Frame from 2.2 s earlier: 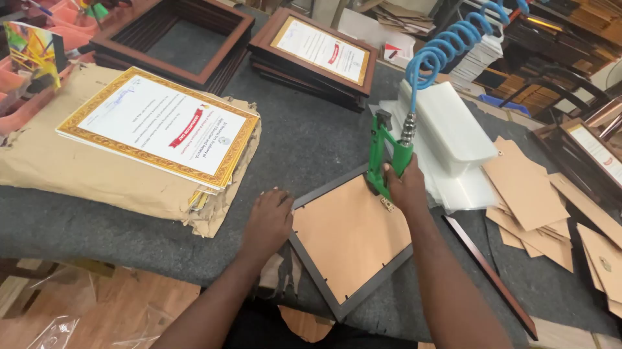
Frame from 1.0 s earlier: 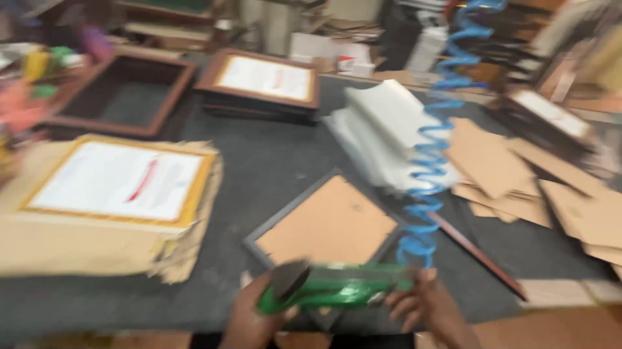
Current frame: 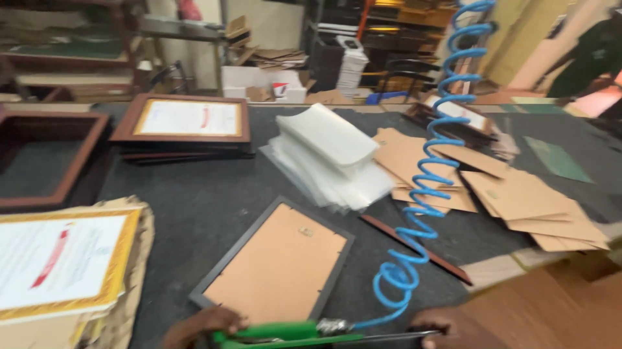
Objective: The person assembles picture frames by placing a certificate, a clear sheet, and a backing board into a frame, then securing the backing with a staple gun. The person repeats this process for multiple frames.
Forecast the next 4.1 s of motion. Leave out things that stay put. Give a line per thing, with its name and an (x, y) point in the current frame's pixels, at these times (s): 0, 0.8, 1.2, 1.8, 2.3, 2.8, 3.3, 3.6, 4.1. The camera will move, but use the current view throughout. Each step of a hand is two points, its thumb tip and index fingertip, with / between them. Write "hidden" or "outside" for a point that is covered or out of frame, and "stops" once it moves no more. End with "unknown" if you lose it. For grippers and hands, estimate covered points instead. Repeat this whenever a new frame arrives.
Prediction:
green pneumatic staple gun: (282, 335) (293, 298) (306, 289) (337, 299) (391, 258) (405, 269) (392, 271) stops
left hand: (207, 332)/(233, 328) (249, 308)/(254, 301) (270, 305)/(262, 283) (266, 301)/(264, 281) (210, 299)/(211, 276) (216, 297)/(211, 280) (220, 296)/(212, 281) (223, 293)/(213, 286) (220, 324)/(211, 298)
right hand: (426, 346)/(415, 335) (414, 307)/(410, 277) (416, 281)/(410, 279) (360, 321)/(372, 299) (408, 284)/(430, 265) (420, 303)/(435, 296) (416, 301)/(423, 279) (416, 299)/(422, 286) (324, 234)/(319, 226)

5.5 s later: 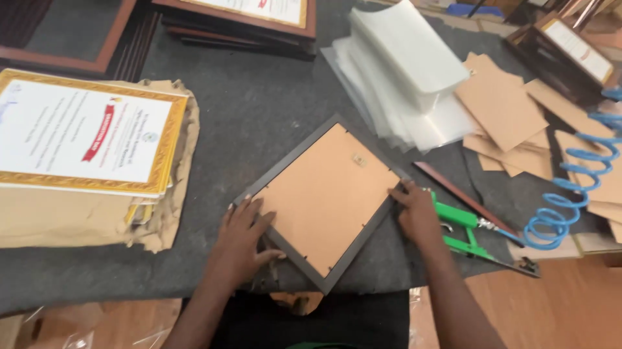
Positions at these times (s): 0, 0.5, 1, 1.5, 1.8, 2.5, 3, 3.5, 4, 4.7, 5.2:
blue staple box: hidden hidden (274, 122) (274, 122) (274, 122) (276, 121) (289, 185) (265, 236) (241, 236) (257, 241) (268, 245)
left hand: (283, 254)/(274, 210) (282, 255)/(274, 209) (282, 253)/(274, 213) (280, 250)/(274, 213) (279, 252)/(274, 213) (274, 160)/(243, 119) (308, 247)/(275, 202) (197, 218)/(245, 176) (166, 238)/(201, 179) (173, 226)/(217, 182) (183, 216)/(240, 180)
right hand: (410, 207)/(391, 188) (405, 206)/(387, 191) (386, 254)/(366, 225) (369, 262)/(349, 243) (352, 286)/(330, 267) (339, 292)/(333, 274) (320, 208)/(303, 211) (330, 254)/(314, 241) (295, 305)/(323, 228) (353, 254)/(346, 218) (423, 287)/(389, 280)

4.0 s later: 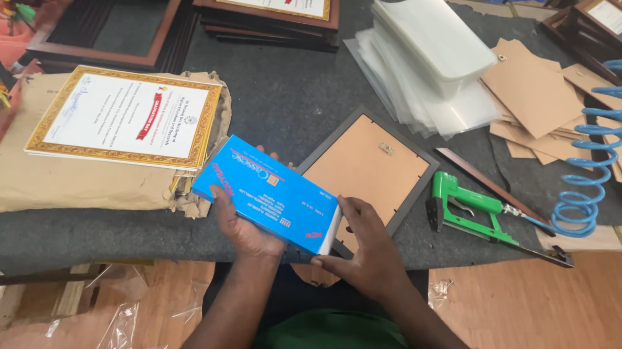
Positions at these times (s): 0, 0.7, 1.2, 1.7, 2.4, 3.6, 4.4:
blue staple box: (269, 195) (282, 202) (292, 202) (275, 200) (276, 207) (313, 231) (371, 225)
left hand: (210, 192)/(235, 151) (214, 185)/(248, 154) (222, 180)/(268, 153) (200, 184)/(237, 143) (212, 188)/(251, 159) (256, 198)/(306, 170) (228, 201)/(231, 190)
right hand: (316, 262)/(342, 197) (368, 219)/(363, 189) (433, 244)/(401, 238) (359, 234)/(364, 212) (348, 236)/(340, 209) (356, 248)/(349, 243) (383, 246)/(375, 236)

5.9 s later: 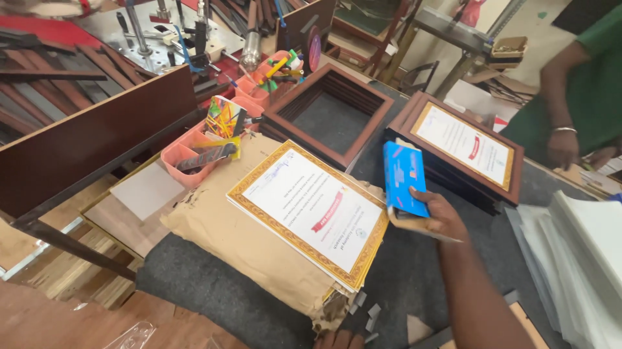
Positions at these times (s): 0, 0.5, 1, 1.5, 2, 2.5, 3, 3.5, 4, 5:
blue staple box: (405, 179) (385, 173) (380, 183) stops
right hand: (412, 184)/(401, 186) (389, 180)/(384, 173) (422, 207)/(419, 206) outside outside outside outside outside outside outside

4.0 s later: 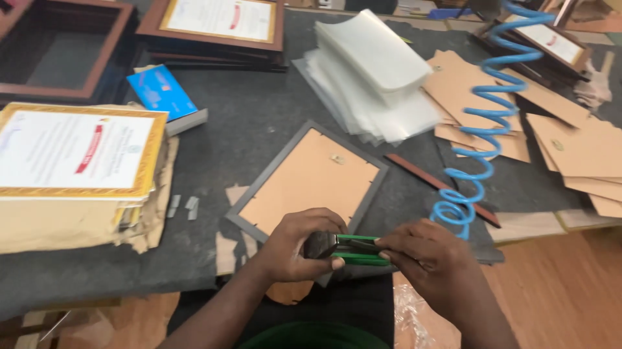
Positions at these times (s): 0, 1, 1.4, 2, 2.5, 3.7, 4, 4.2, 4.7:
green pneumatic staple gun: (352, 250) (319, 274) (333, 286) (330, 291) (364, 212) (305, 157) (315, 115) (314, 114) (326, 127)
left hand: (341, 264)/(338, 240) (263, 278)/(276, 258) (278, 282)/(292, 262) (277, 286)/(296, 271) (304, 213)/(322, 207) (276, 197)/(263, 170) stops
right hand: (386, 255)/(382, 241) (472, 283)/(457, 312) (410, 301)/(406, 318) (418, 293)/(414, 296) (379, 217)/(372, 209) (307, 171)/(313, 154) (318, 128)/(327, 112) (318, 124)/(325, 105) (326, 138)/(335, 125)

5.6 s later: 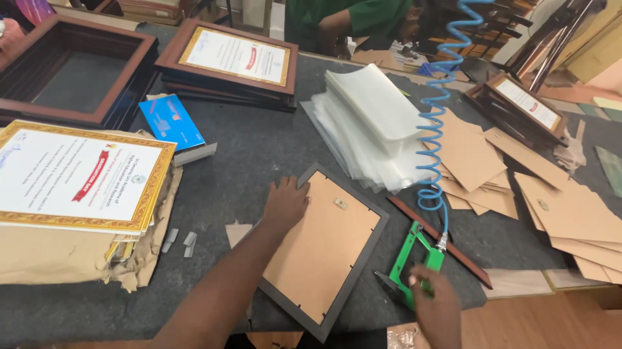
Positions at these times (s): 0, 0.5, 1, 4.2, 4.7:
picture frame with brown backing board: (319, 247) (321, 249) (309, 239) (242, 66) (242, 66)
left hand: (308, 199)/(307, 184) (310, 196)/(307, 190) (276, 303)/(301, 273) unknown

